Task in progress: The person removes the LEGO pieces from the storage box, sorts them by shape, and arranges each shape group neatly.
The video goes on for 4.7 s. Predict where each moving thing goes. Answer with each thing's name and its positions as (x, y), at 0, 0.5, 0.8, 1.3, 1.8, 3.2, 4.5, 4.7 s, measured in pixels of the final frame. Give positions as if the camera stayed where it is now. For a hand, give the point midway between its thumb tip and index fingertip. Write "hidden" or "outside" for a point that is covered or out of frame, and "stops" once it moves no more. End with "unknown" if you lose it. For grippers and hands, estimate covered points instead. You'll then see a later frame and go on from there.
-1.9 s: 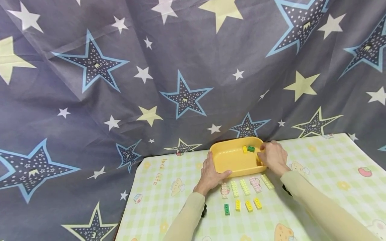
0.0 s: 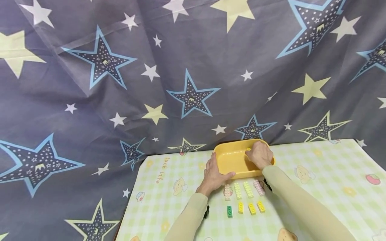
small yellow LEGO brick: (249, 150) (249, 150) (247, 150) (248, 151) (254, 156) (270, 200) (270, 203) (270, 203)
right hand: (245, 153) (246, 154) (245, 154) (246, 156) (251, 162) (265, 204) (258, 168) (258, 164)

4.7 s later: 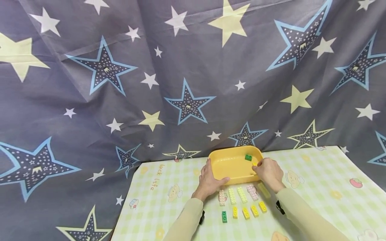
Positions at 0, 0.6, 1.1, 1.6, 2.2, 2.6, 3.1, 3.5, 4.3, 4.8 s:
small yellow LEGO brick: (255, 165) hidden hidden hidden (254, 160) (254, 161) (264, 171) (269, 182) (273, 204) (271, 204)
right hand: (251, 169) (252, 167) (252, 164) (251, 167) (250, 166) (249, 167) (258, 175) (264, 187) (269, 210) (267, 206)

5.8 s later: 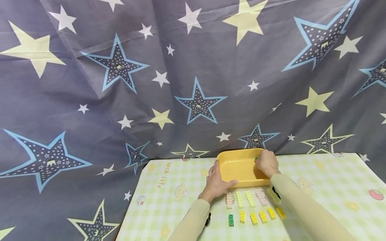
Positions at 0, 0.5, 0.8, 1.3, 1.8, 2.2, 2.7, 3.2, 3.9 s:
small green LEGO brick: (256, 160) (255, 160) (255, 160) (257, 159) (263, 164) (277, 178) (291, 199) (291, 207) (291, 208)
right hand: (254, 160) (253, 161) (253, 162) (254, 162) (261, 169) (271, 180) (284, 201) (284, 211) (286, 213)

